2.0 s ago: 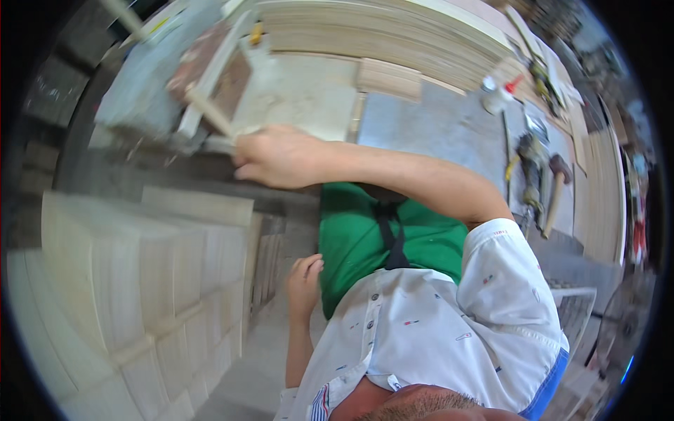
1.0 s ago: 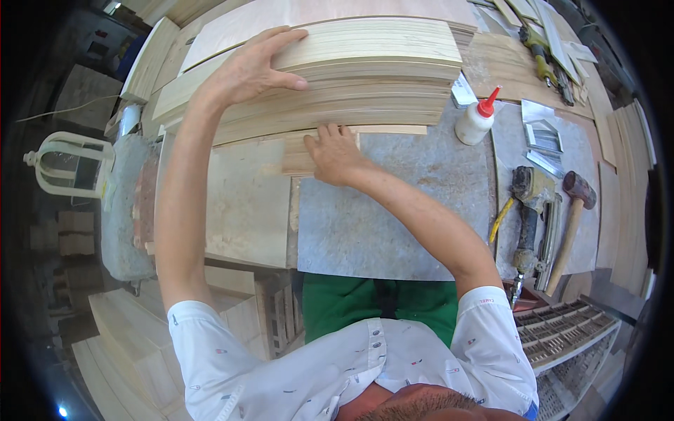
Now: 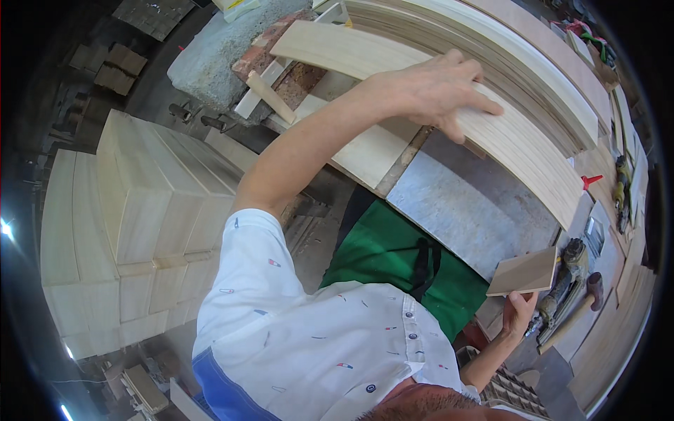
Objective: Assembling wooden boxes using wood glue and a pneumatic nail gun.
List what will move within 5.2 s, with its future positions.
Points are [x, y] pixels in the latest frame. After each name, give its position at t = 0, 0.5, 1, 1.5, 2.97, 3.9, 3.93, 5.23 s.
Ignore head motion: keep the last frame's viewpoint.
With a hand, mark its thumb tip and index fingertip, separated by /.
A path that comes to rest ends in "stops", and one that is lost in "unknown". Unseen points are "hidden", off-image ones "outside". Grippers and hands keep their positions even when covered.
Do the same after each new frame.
long pale wooden board: [463, 108] [469, 127] [473, 138] [461, 130] [519, 166] [520, 173] [520, 173] [520, 185]
small wooden end panel: [523, 273] [535, 279] [536, 244] [531, 237] [533, 237] [540, 248] [539, 247] [528, 241]
pneumatic nail gun: [563, 276] [563, 276] [563, 276] [563, 276] [563, 276] [564, 276] [564, 275] [577, 276]
left hand: [458, 133]/[501, 114] [443, 143]/[483, 116] [419, 142]/[472, 111] [413, 140]/[465, 110] [518, 230]/[551, 216] [523, 222]/[548, 214] [523, 222]/[548, 213] [527, 227]/[557, 221]
right hand: [514, 294]/[530, 263] [514, 295]/[531, 273] [509, 250]/[539, 207] [506, 232]/[536, 192] [506, 232]/[535, 192] [566, 268]/[580, 275] [563, 266]/[577, 273] [583, 282]/[590, 284]

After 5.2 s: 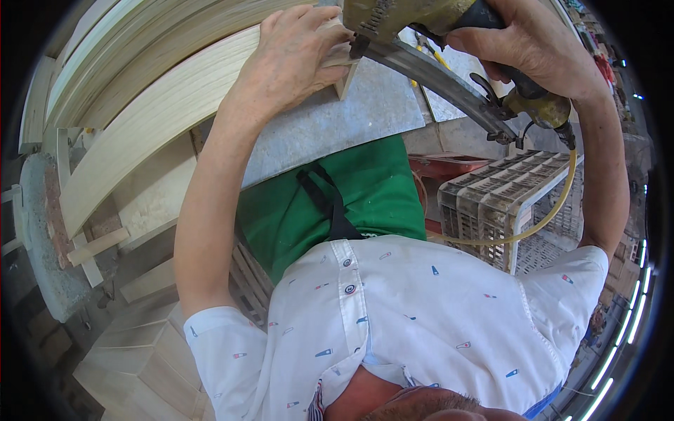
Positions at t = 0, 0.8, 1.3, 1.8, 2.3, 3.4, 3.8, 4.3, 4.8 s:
long pale wooden board: [179, 101] [195, 78] [246, 67] [247, 67] [249, 63] [182, 103] [177, 106] stops
small wooden end panel: [345, 81] [346, 79] [335, 60] [332, 61] [331, 61] [345, 82] stops
pneumatic nail gun: [442, 42] [450, 48] [421, 61] [424, 62] [425, 62] outside outside outside outside
left hand: [342, 68]/[362, 28] [319, 24]/[315, 5] [308, 24]/[305, 14] [303, 27]/[299, 16] [302, 29]/[300, 19] [321, 26]/[301, 31] [321, 26]/[300, 29] [325, 25]/[301, 29] [324, 26]/[302, 35]
right hand: [455, 39]/[468, 32] [445, 53]/[451, 45] [417, 76]/[425, 73] [422, 80]/[430, 78] [425, 83]/[434, 78] outside outside outside outside

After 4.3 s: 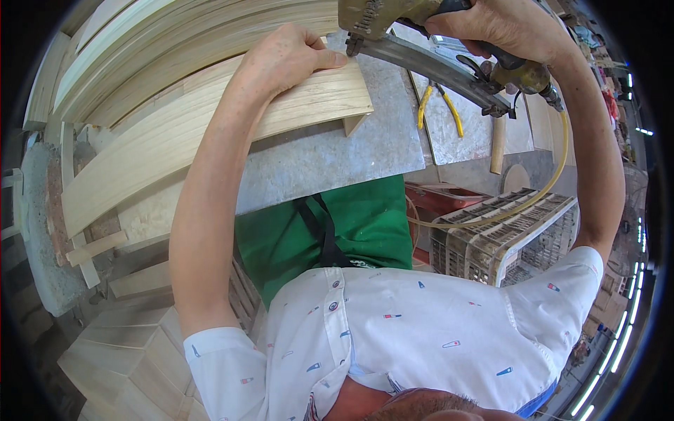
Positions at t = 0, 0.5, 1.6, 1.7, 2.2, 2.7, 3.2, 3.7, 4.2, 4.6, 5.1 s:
long pale wooden board: [192, 124] [187, 124] [166, 139] [157, 151] [104, 209] [73, 185] [250, 47] [260, 97] [255, 97] [253, 98] [291, 95]
small wooden end panel: [354, 124] [352, 124] [344, 124] [333, 131] [270, 187] [170, 287] [129, 201] [130, 190] [131, 191] [131, 190] hidden
small wooden end panel: hidden hidden hidden hidden [218, 83] [214, 89] [374, 86] [386, 128] [375, 126] stops
pneumatic nail gun: [434, 32] [442, 56] [431, 60] [412, 74] [433, 102] stops
left hand: [344, 63]/[319, 62] [342, 64]/[319, 69] [161, 176]/[169, 159] [144, 171]/[151, 156] [25, 203]/[28, 177] [32, 169]/[48, 144] [170, 31]/[170, 50] [176, 81]/[157, 110] [178, 80]/[159, 113] [180, 79]/[163, 110] [337, 134]/[368, 76]
right hand: [435, 25]/[451, 25] [456, 55]/[472, 47] [442, 79]/[449, 59] [425, 91]/[433, 66] [361, 74]/[364, 46] [236, 102]/[219, 68] [362, 128]/[368, 67] [375, 143]/[376, 82] [370, 140]/[367, 79] stops

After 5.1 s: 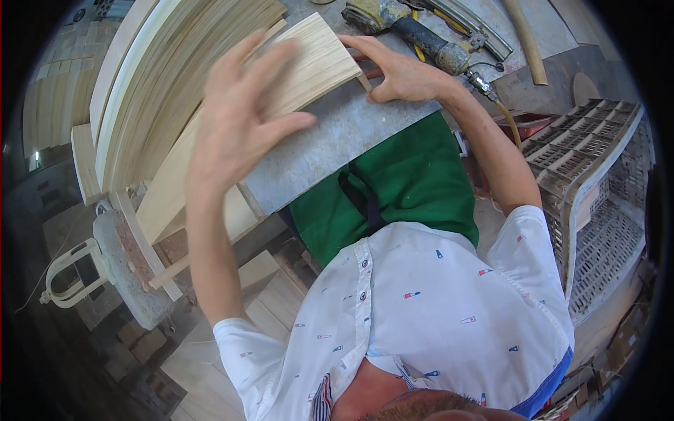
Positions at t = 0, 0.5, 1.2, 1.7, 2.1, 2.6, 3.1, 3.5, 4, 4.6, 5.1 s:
long pale wooden board: [232, 111] [231, 110] [226, 118] [221, 124] [212, 139] [208, 150] [206, 152] [204, 150] [202, 151] [216, 119] [249, 113]
small wooden end panel: [364, 81] [361, 79] [357, 76] [365, 83] [356, 96] [356, 103] [350, 104] [349, 105] [349, 104] [359, 56] [353, 60]
pneumatic nail gun: [411, 29] [411, 29] [411, 29] [411, 29] [413, 22] outside outside outside [413, 1] outside outside
left hand: [304, 114]/[292, 47] [342, 88]/[351, 60] [352, 84]/[354, 57] [354, 81]/[355, 56] [359, 77]/[360, 56] [364, 67]/[363, 34] [361, 72]/outside [359, 74]/outside [366, 81]/[340, 25] [311, 34]/[297, 4] [304, 35]/[300, 29]

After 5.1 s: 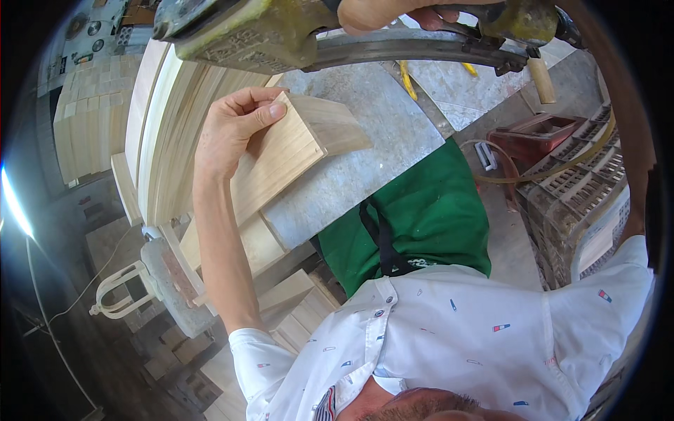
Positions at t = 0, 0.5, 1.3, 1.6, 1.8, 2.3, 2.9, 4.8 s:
long pale wooden board: [255, 179] [257, 178] [238, 196] [236, 198] [236, 197] [237, 195] [222, 212] [246, 226]
small wooden end panel: hidden hidden hidden hidden hidden hidden [189, 286] [181, 275]
small wooden end panel: [332, 124] [332, 124] [347, 147] [347, 147] [348, 146] [349, 144] [321, 169] [270, 120]
pneumatic nail gun: [332, 29] [323, 38] [251, 85] [247, 88] [247, 90] [254, 107] [357, 6] [427, 81]
left hand: [285, 105]/[284, 93] [283, 105]/[282, 92] [302, 99]/[292, 101] [302, 98]/[293, 104] [302, 96]/[294, 101] [303, 90]/[290, 97] [238, 137]/[222, 124] [261, 236]/[219, 221]
right hand: [407, 7]/[442, 9] [408, 13]/[435, 8] [247, 46]/[283, 2] [248, 58]/[279, 11] [248, 57]/[278, 12] [268, 79]/[295, 25] [370, 7]/outside [319, 57]/[336, 70]

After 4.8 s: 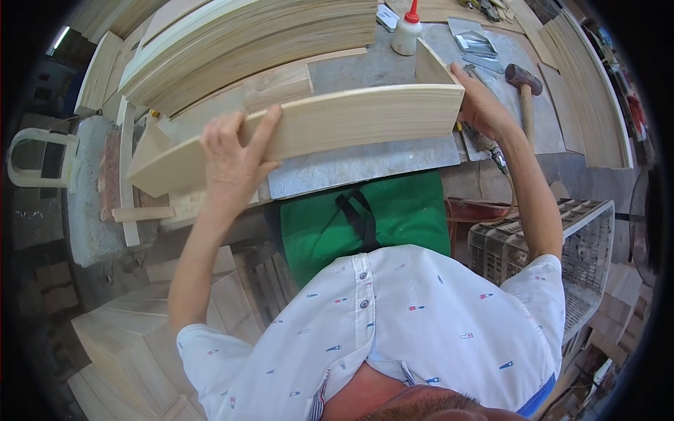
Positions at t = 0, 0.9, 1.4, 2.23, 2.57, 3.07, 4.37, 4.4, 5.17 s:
long pale wooden board: [300, 126] [300, 147] [308, 152] [283, 153] stops
small wooden end panel: [151, 145] [162, 196] [163, 200] [156, 196] [156, 196] [156, 196] [161, 191] stops
small wooden end panel: [433, 66] [425, 90] [431, 97] [396, 123] stops
white glue bottle with red nozzle: [406, 34] [406, 34] [406, 34] [327, 70] [232, 174] [169, 134] [131, 153] [131, 152] [134, 119]
left hand: [265, 163]/[274, 104] [314, 179]/[312, 152] [320, 174]/[307, 136] [329, 167]/[297, 121] [250, 174]/[241, 151] [205, 203]/[177, 206] [184, 193]/[172, 189] stops
right hand: [452, 64]/[430, 78] [446, 127]/[441, 111] [420, 46]/[426, 27] [389, 56]/[377, 16] [267, 166]/[262, 108] [205, 94]/[205, 78] [140, 145]/[138, 124] [140, 143]/[138, 123] [139, 113]/[140, 95]

